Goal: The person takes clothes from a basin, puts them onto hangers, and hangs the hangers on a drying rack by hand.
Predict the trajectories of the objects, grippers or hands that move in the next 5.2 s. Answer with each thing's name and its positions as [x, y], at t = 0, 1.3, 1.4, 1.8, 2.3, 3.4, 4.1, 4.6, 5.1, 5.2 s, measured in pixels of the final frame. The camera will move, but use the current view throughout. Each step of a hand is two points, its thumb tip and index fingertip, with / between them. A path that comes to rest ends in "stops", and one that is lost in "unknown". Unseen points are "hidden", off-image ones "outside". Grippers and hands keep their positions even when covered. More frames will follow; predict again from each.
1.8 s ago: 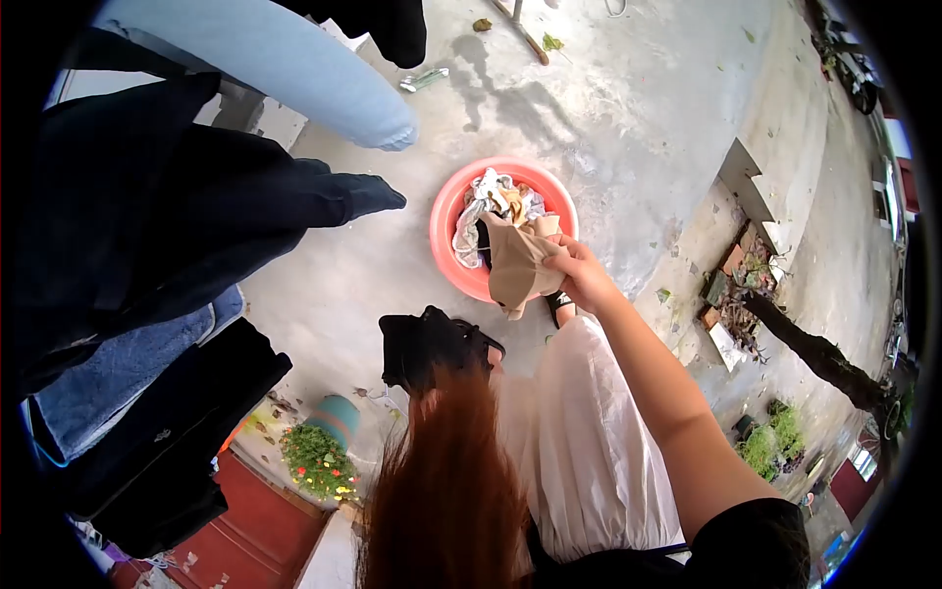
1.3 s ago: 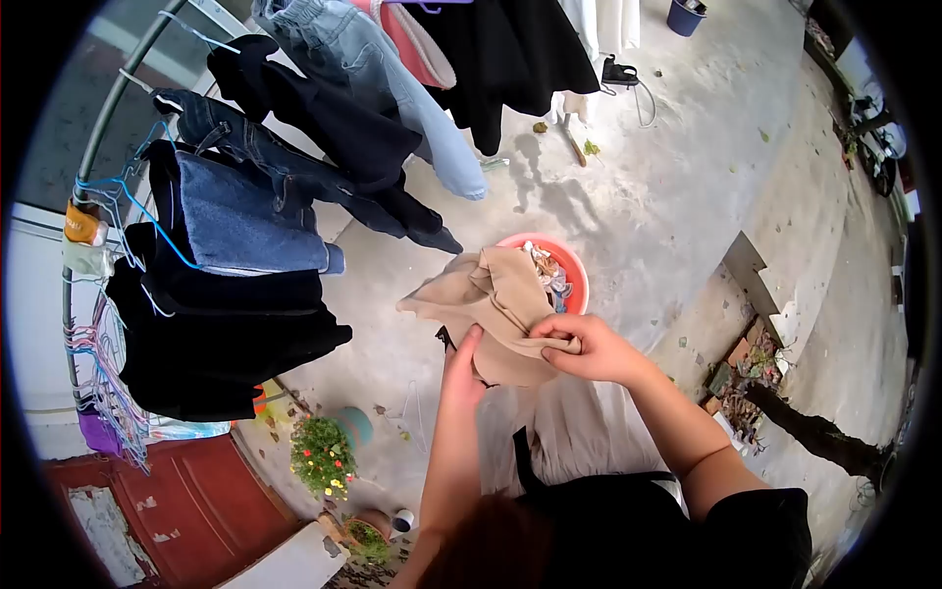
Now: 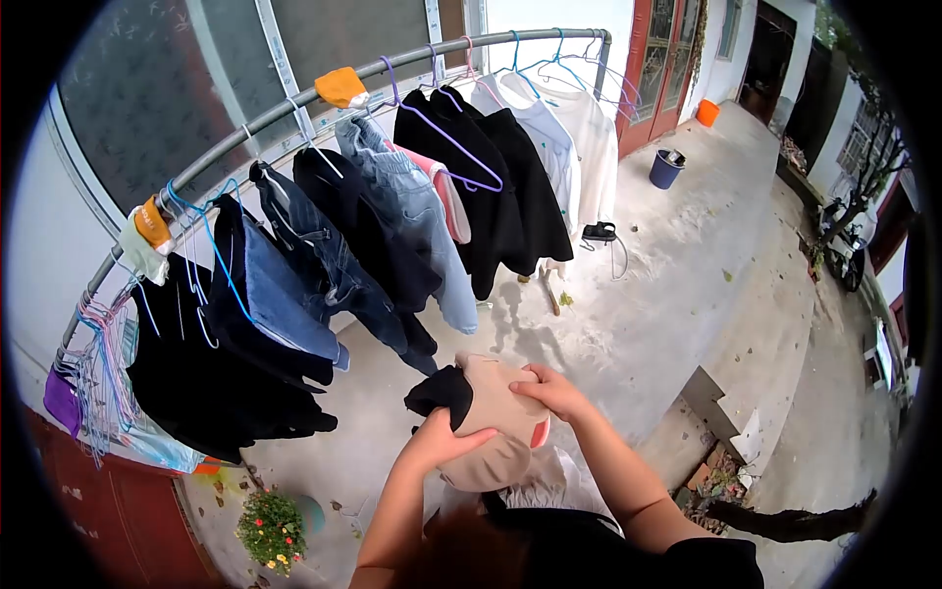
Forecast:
black lace bra: [440, 395] [413, 447] [420, 458] [431, 441] [409, 464] [466, 398] [590, 435] [481, 444] [473, 452] [453, 442]
beige bra: [497, 420] [482, 474] [484, 484] [499, 476] [460, 522] [504, 487] [633, 547] [546, 491] [515, 469] [507, 470]
pale mint hanger: hidden [186, 293] [186, 293] [186, 293] [179, 235] [240, 399] [462, 395] [476, 403] stops
left hand: [493, 433]/[483, 402] [432, 484]/[435, 462] [432, 487]/[435, 468] [236, 398]/[242, 391] [183, 257]/[189, 262] [193, 448]/[206, 449] [425, 416]/[434, 421] [430, 427]/[440, 432] [440, 441]/[446, 445] [441, 441]/[446, 446]
right hand: [513, 386]/[514, 380] [427, 436]/[423, 430] [423, 450]/[416, 431] [445, 444]/[432, 416] [421, 479]/[417, 443] [488, 425]/[487, 358] [643, 476]/[642, 399] [490, 454]/[481, 430] [471, 427]/[474, 398] [458, 431]/[454, 410]

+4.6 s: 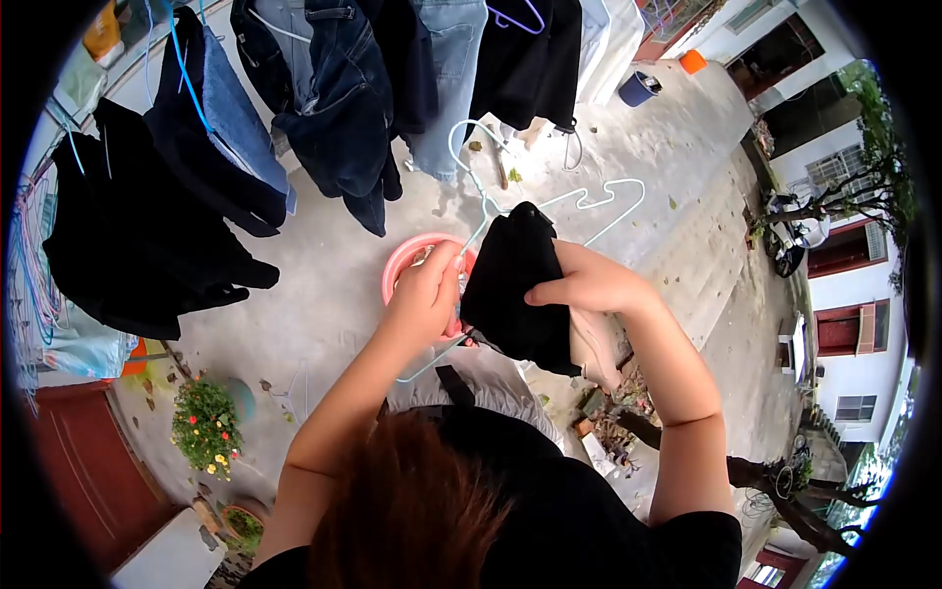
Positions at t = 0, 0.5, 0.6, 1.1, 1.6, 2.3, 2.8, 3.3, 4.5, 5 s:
black lace bra: [518, 287] [485, 302] [467, 288] [472, 277] [464, 252] [523, 256] [501, 261] [481, 296] [449, 329] [440, 299]
beige bra: [596, 346] [534, 324] [532, 323] [532, 302] [516, 341] [570, 320] [546, 330] [537, 338] [514, 273] [497, 283]
pale mint hanger: [515, 236] [509, 244] [508, 243] [459, 201] [444, 173] [454, 218] [476, 206] [480, 205] [503, 215] [487, 190]
left hand: [455, 262]/[464, 270] [464, 282]/[470, 288] [466, 282]/[470, 290] [421, 227]/[433, 245] [409, 195]/[421, 211] [437, 228]/[445, 243] [453, 224]/[460, 239] [451, 222]/[462, 239] [499, 275]/[497, 249] [464, 224]/[458, 237]
right hand: [534, 298]/[514, 271] [490, 270]/[488, 238] [478, 272]/[469, 248] [527, 239]/[533, 225] [492, 292]/[492, 272] [550, 217]/[523, 187] [525, 245]/[512, 216] [493, 289]/[482, 253] [553, 216]/[541, 217] [532, 284]/[516, 271]

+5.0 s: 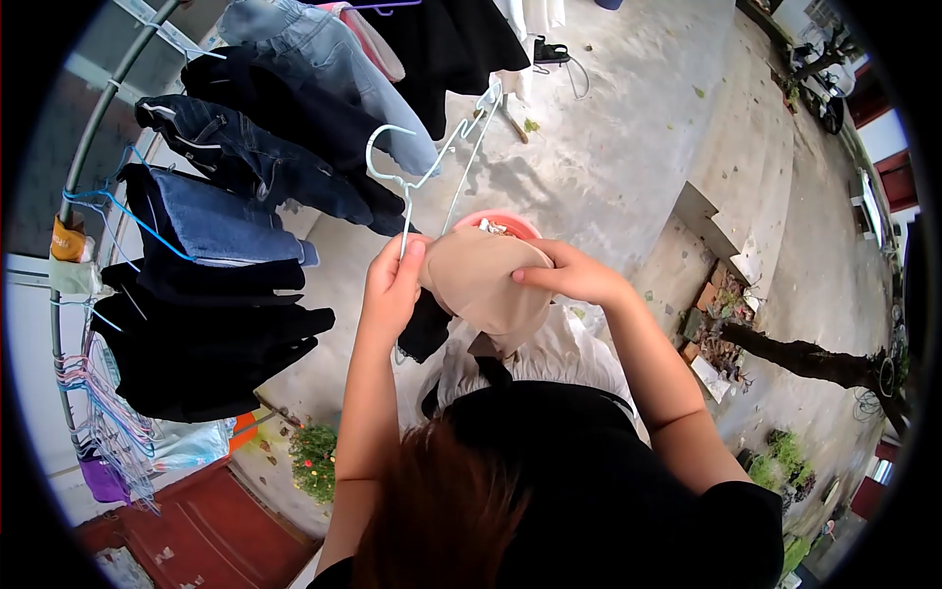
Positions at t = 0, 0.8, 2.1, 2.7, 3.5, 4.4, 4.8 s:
black lace bra: [424, 327] [468, 313] [453, 342] [458, 345] [460, 346] [449, 339] [449, 347]
beige bra: [486, 283] [533, 198] [487, 249] [514, 249] [518, 235] [505, 230] [517, 250]
pale mint hanger: [430, 199] [488, 189] [450, 218] [463, 226] [464, 229] [453, 218] [448, 224]
left hand: [419, 245]/[422, 258] [443, 238]/[444, 280] [399, 267]/[403, 314] [417, 278]/[419, 321] [407, 279]/[402, 328] [401, 269]/[399, 317] [395, 272]/[392, 319]
right hand: [519, 274]/[508, 259] [470, 244]/[476, 205] [506, 239]/[513, 225] [545, 178]/[554, 172] [500, 270]/[493, 255] [556, 209]/[565, 183] [546, 210]/[540, 209]

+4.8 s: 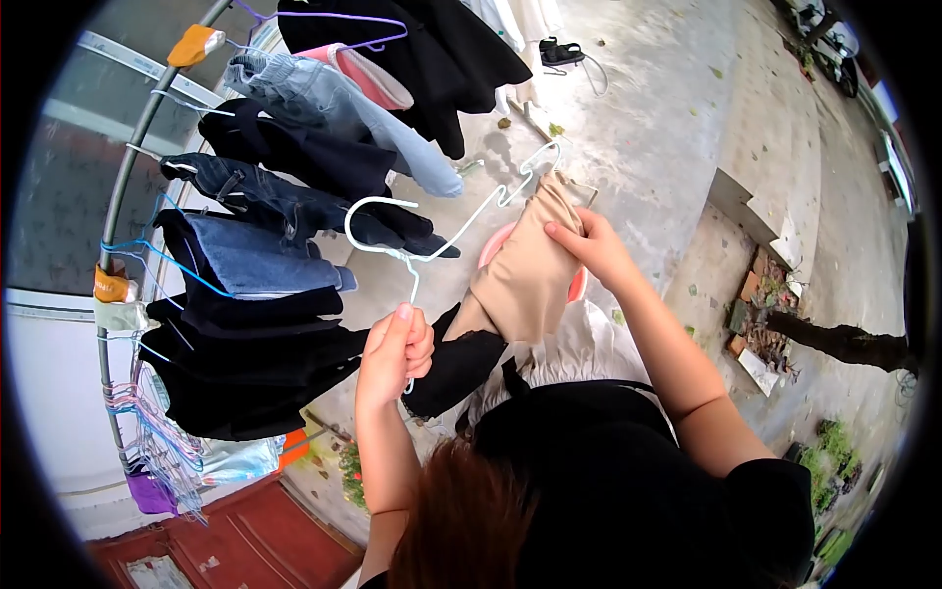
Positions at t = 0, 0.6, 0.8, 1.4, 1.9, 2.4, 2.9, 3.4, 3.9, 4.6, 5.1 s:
black lace bra: [458, 368] [452, 374] [449, 390] [480, 465] [443, 517] [390, 512] [392, 508] [392, 513] [378, 496] [240, 409] [232, 389]
beige bra: [527, 268] [483, 304] [464, 333] [414, 432] [340, 497] [291, 491] [293, 486] [295, 490] [283, 465] [175, 373] [180, 352]
pale mint hanger: [449, 253] [435, 327] [442, 361] [365, 477] [311, 534] [261, 525] [256, 521] [260, 521] [240, 501] [133, 409] [147, 370]
black top on pale blue hanger: [250, 350] [250, 350] [250, 350] [250, 350] [250, 350] [231, 356] [243, 350] [199, 360] stops
black top on pink hanger: [233, 401] [233, 401] [233, 401] [233, 401] [233, 401] [233, 401] [233, 401] [227, 400] [230, 383] [235, 355] [235, 355]
left hand: [403, 303]/[405, 345] [418, 378]/[421, 407] [431, 410]/[439, 420] [390, 508]/[396, 504] [336, 552]/[337, 547] [290, 547]/[292, 543] [286, 546]/[287, 541] [289, 544]/[290, 540] [264, 521]/[265, 516] [134, 413]/[135, 402] [146, 380]/[148, 375]
right hand: [550, 226]/[548, 224] [506, 275]/[479, 242] [469, 327]/[460, 315] [362, 405]/[338, 396] [215, 411]/[193, 401] [171, 354]/[172, 356] [171, 319]/[173, 326] [171, 415]/[159, 389] [169, 374]/[167, 376] [212, 403]/[193, 399] [371, 277]/[356, 272]

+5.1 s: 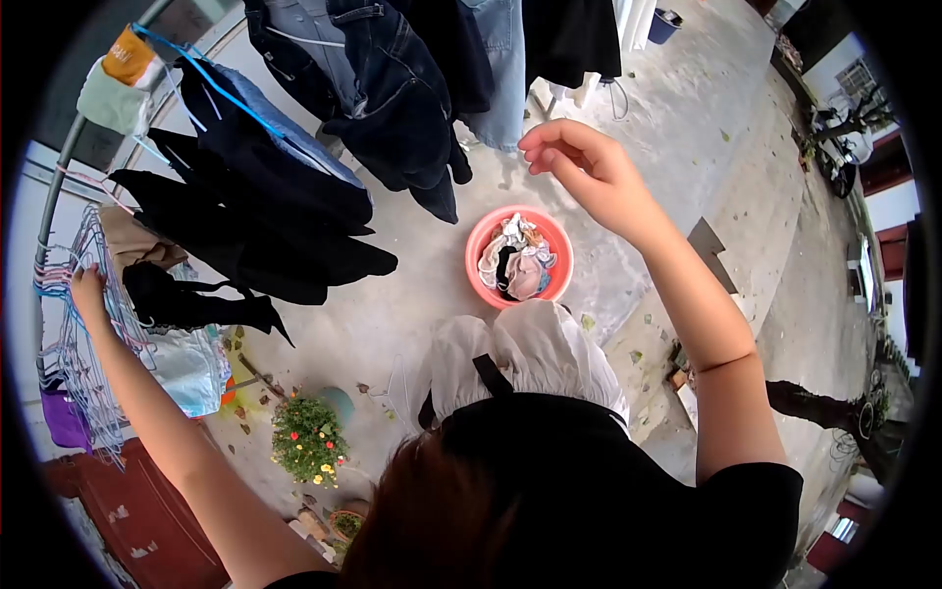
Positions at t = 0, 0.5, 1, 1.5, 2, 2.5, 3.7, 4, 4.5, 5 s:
pale pink bra: [524, 274] [524, 274] [524, 274] [522, 272] [531, 268] [500, 290] [504, 278] [504, 270] [504, 238] [522, 231]
small black undergarment: [503, 265] [503, 265] [503, 265] [503, 265] [503, 265] [503, 265] [568, 234] [581, 181] [607, 174] [544, 191]
left hand: [87, 266]/[90, 261] [462, 267]/[460, 261] [491, 302]/[492, 305] [499, 289]/[500, 293] [514, 288]/[517, 291] [503, 298]/[505, 299] [490, 299]/[490, 291] [481, 287]/[478, 270] [465, 256]/[453, 226] [497, 306]/[498, 288]
right hand: [549, 159]/[529, 149] [588, 263]/[583, 259] [545, 278]/[543, 277] [527, 270]/[529, 272] [517, 291]/[514, 289] [528, 296]/[525, 296] [570, 238]/[571, 241] [609, 191]/[601, 188] [634, 132]/[616, 120] [548, 187]/[528, 172]

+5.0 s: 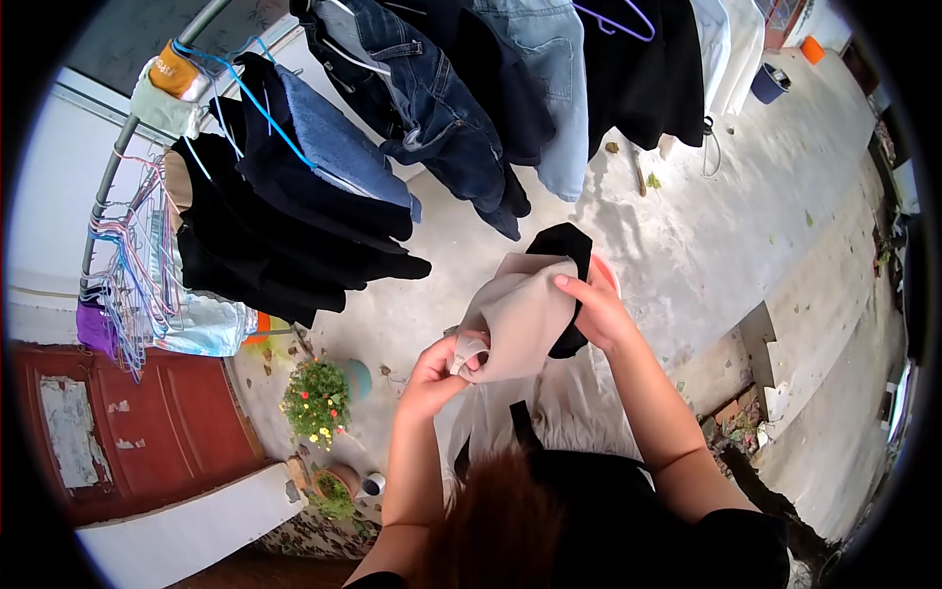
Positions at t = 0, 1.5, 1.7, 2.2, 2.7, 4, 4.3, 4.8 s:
pale pink bra: [518, 317] [423, 337] [368, 391] [347, 444] [376, 394] [488, 363] [523, 343] [589, 324]
small black undergarment: [565, 272] [481, 245] [465, 280] [375, 332] [404, 316] [539, 294] [582, 277] [647, 254]
pink hanger: hidden hidden hidden hidden hidden [123, 290] [158, 408] [369, 350]
left hand: [471, 379]/[474, 366] [332, 325]/[347, 339] [358, 348]/[378, 360] [356, 409]/[363, 413] [191, 320]/[191, 318] [102, 275]/[103, 271] [132, 408]/[125, 391] [285, 416]/[292, 374]
right hand: [561, 277]/[554, 248] [497, 309]/[479, 260] [434, 369]/[406, 292] [391, 439]/[369, 390] [397, 376]/[381, 329] [524, 344]/[541, 299] [559, 327]/[579, 286] [631, 305]/[650, 265]

